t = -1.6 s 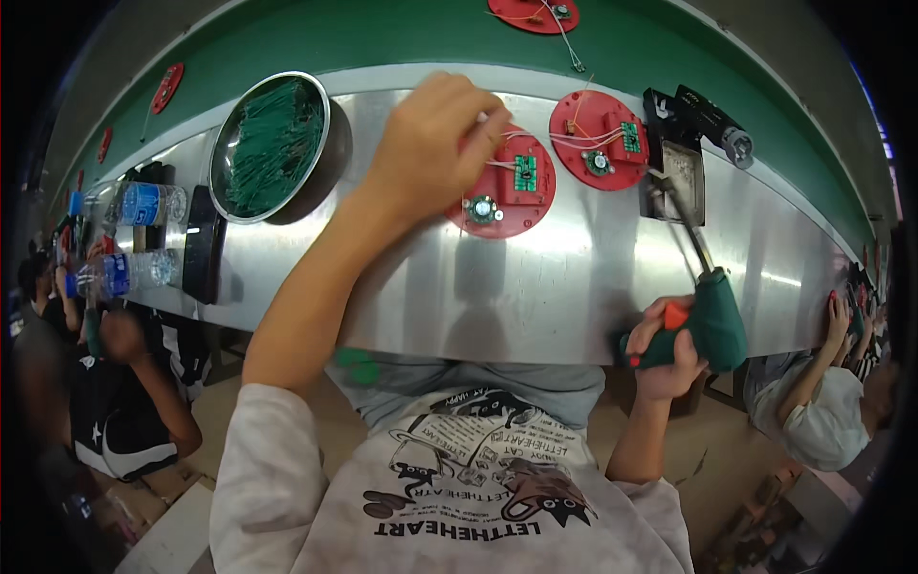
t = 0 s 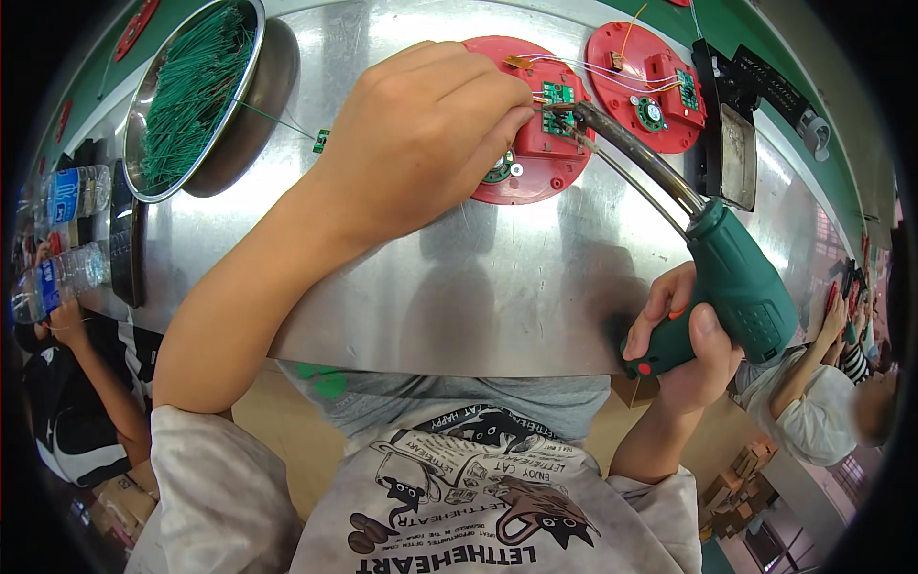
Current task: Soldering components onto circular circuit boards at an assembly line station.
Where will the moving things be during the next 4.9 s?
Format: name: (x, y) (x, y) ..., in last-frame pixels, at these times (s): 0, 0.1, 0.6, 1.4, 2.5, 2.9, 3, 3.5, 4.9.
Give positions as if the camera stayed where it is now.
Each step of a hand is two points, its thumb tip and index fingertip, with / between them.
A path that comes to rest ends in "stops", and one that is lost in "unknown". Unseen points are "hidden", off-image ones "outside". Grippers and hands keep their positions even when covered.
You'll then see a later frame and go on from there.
green soldering gun: (732, 280) (732, 278) (745, 293) (724, 287) (764, 299) (801, 365) (802, 365) (789, 346) (791, 344)
red disc with circuit board: (522, 122) (522, 122) (522, 122) (522, 122) (522, 122) (522, 122) (521, 118) outside (831, 93)
left hand: (513, 114)/(516, 101) (514, 118)/(515, 104) (510, 115)/(515, 100) (509, 122)/(519, 106) (499, 125)/(520, 111) (493, 122)/(518, 109) (493, 126)/(515, 106) outside (497, 235)/(540, 217)
right hand: (706, 306)/(677, 296) (705, 306)/(676, 296) (714, 330)/(697, 257) (691, 321)/(671, 269) (740, 329)/(706, 279) (782, 378)/(776, 338) (787, 373)/(783, 337) (783, 343)/(776, 320) (784, 339)/(773, 314)

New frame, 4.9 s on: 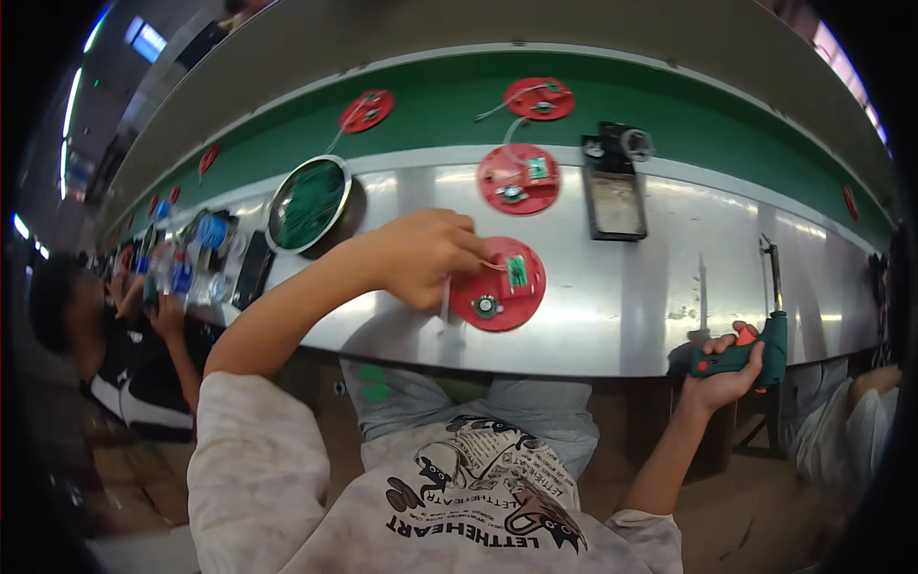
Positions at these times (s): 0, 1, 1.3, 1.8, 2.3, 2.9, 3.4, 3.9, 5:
green soldering gun: (772, 344) (776, 339) (778, 337) (778, 341) (621, 367) (610, 356) (610, 354) (609, 346) (618, 345)
red disc with circuit board: (498, 283) (472, 273) stops
thin green wire: hidden hidden hidden (315, 178) (378, 213) (479, 272) stops
left hand: (442, 279)/(468, 272) (314, 210)/(312, 205) (311, 204)/(310, 199) (308, 187)/(315, 179) (430, 269)/(440, 260) (465, 276)/(466, 269) stops

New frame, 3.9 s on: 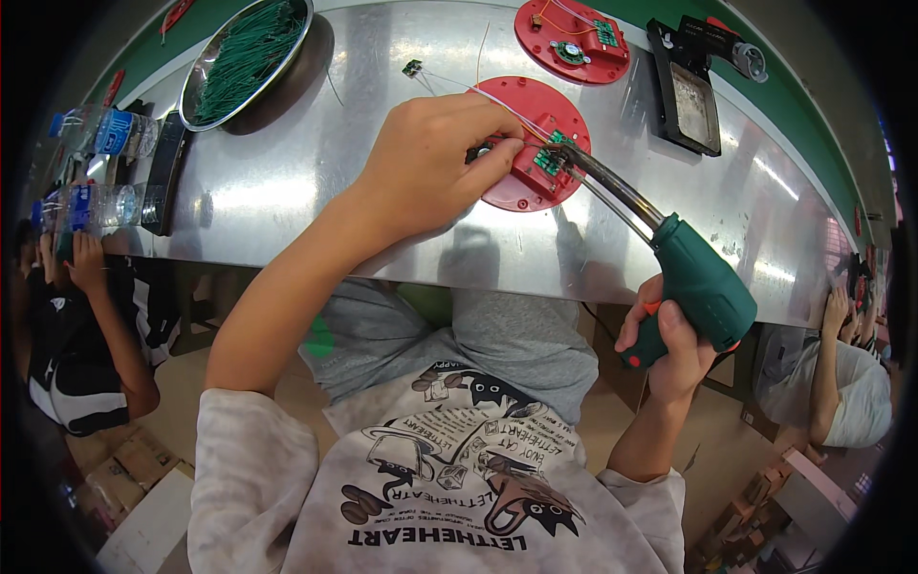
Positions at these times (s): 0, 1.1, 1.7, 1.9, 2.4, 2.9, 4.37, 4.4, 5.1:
green soldering gun: (699, 278) (704, 278) (719, 289) (720, 292) (709, 292) (689, 287) (727, 297) (727, 297) (765, 307)
left hand: (513, 146)/(511, 140) (516, 147)/(515, 137) (518, 146)/(517, 137) (517, 147)/(517, 140) (488, 143)/(528, 111) (505, 144)/(515, 135) (509, 150)/(516, 137) (509, 150)/(516, 137) (500, 164)/(510, 150)
right hand: (672, 304)/(656, 278) (671, 307)/(663, 258) (690, 316)/(685, 257) (689, 318)/(684, 259) (677, 315)/(674, 259) (656, 315)/(653, 261) (699, 314)/(682, 277) (700, 315)/(683, 278) (744, 314)/(722, 287)

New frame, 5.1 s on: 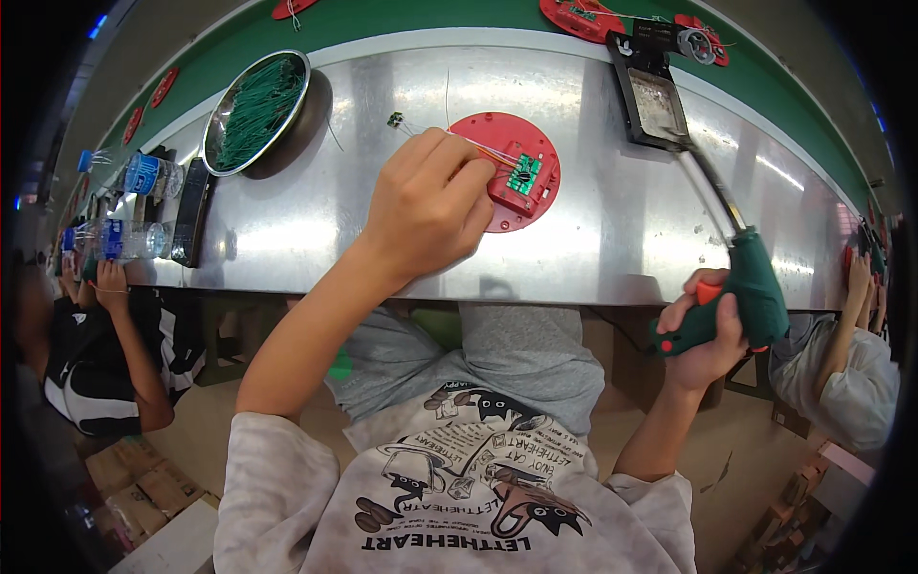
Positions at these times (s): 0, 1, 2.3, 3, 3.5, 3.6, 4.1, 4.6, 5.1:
green soldering gun: (755, 287) (780, 300) (789, 280) (789, 289) (789, 279) (789, 274) (791, 270) stops
red disc with circuit board: (581, 16) (581, 16) (558, 77) stops
red disc with circuit board: (501, 171) outside stops
red disc with circuit board: (294, 6) (294, 6) (294, 6) outside (462, 95) (469, 130) (428, 191) stops
left hand: (479, 190)/(484, 177) (678, 51)/(679, 37) (597, 13)/(571, 14) outside (441, 50)/(437, 63) (445, 103)/(438, 112) (407, 127)/(406, 114) (299, 91)/(302, 85) (267, 63)/(269, 55)
right hand: (734, 298)/(709, 276) (769, 303)/(754, 273) (778, 273)/(756, 261) (776, 283)/(760, 267) (776, 277)/(758, 262) (777, 275)/(758, 261) (782, 265)/(761, 252) (780, 262)/(759, 254) (777, 259)/(758, 250)

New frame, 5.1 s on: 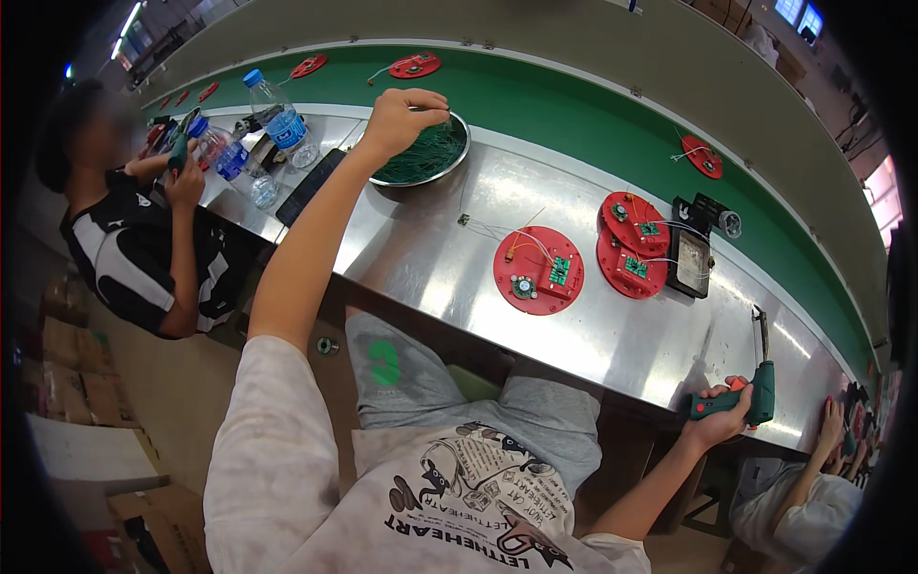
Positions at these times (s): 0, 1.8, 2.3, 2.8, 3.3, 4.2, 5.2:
green soldering gun: (760, 392) (658, 364) (661, 359) (662, 354) (665, 365) (668, 350) (711, 355)
thin green wire: (448, 115) (555, 269) stops
left hand: (442, 115)/(444, 109) (530, 279)/(544, 269) stops
right hand: (752, 387)/(738, 379) (630, 385)/(633, 350) (633, 382)/(635, 348) (638, 374)/(633, 356) (642, 383)/(646, 349) (643, 369)/(639, 347) (700, 367)/(680, 351)

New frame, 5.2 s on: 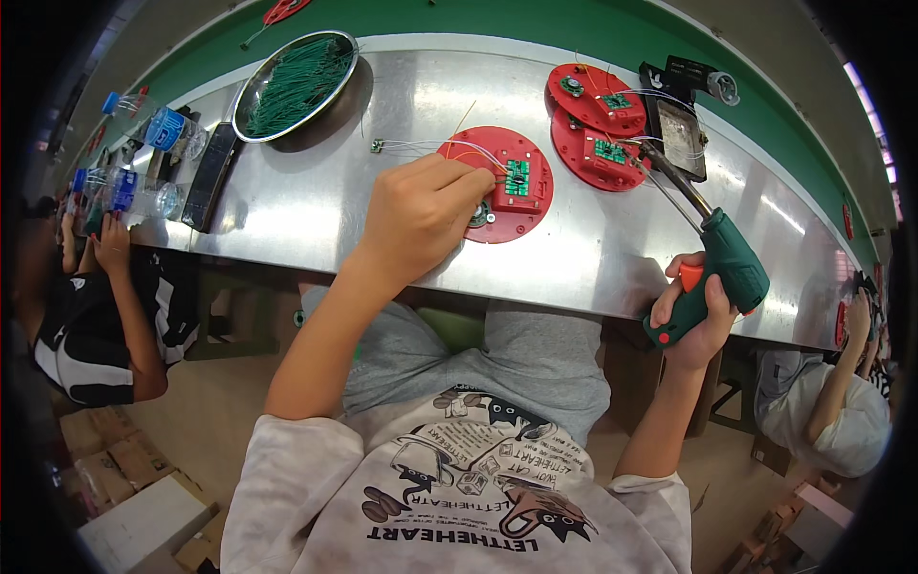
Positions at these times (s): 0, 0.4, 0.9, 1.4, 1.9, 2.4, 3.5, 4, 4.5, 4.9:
green soldering gun: (730, 261) (703, 274) (665, 268) (676, 262) (741, 267) (749, 262) (765, 332) (765, 324) (762, 289) (761, 286)
red disc with circuit board: hidden hidden hidden hidden hidden (595, 8) (629, 24) (565, 2) (464, 149) (465, 157)
left hand: (476, 193)/(486, 186) (483, 190)/(488, 182) (489, 187)/(493, 180) (491, 190)/(494, 180) (491, 191)/(492, 183) (489, 193)/(494, 186) (623, 21)/(598, 1) outside (438, 118)/(436, 111) (342, 70)/(342, 60)
right hand: (720, 278)/(690, 257) (679, 298)/(669, 248) (638, 300)/(631, 253) (652, 292)/(638, 254) (724, 286)/(699, 258) (738, 271)/(712, 253) (750, 338)/(739, 300) (752, 328)/(738, 293) (752, 287)/(727, 269) (750, 282)/(727, 267)

